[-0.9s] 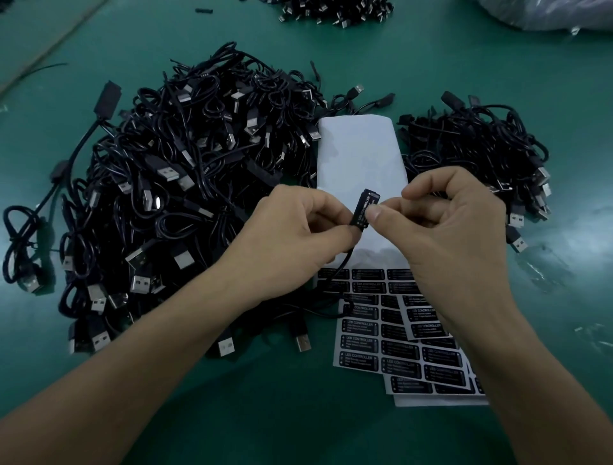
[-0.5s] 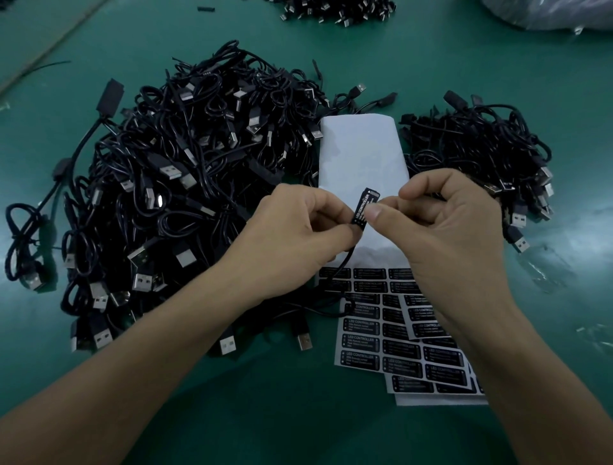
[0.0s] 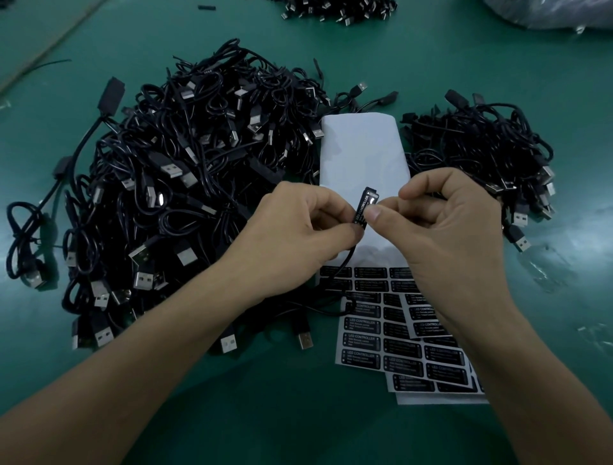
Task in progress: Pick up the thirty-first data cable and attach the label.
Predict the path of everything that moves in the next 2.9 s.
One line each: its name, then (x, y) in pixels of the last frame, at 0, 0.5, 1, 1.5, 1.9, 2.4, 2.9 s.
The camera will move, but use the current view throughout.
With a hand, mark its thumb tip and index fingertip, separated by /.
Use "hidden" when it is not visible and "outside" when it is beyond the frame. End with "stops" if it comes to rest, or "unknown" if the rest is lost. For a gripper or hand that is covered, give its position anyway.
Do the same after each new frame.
black USB data cable: (349, 257) (349, 257) (350, 258) (352, 258) (352, 260) (333, 258) (302, 235)
small black printed label: (367, 204) (368, 204) (369, 204) (371, 203) (365, 196) (356, 187) (271, 124)
left hand: (361, 229)/(360, 233) (362, 231)/(361, 234) (362, 232)/(362, 235) (368, 233)/(368, 236) (367, 234)/(369, 238) (364, 197)/(342, 224) (282, 129)/(290, 152)
right hand: (364, 207)/(399, 191) (364, 208)/(398, 193) (368, 208)/(402, 203) (363, 205)/(403, 205) (358, 203)/(372, 196) (378, 175)/(348, 196) (292, 274)/(305, 265)

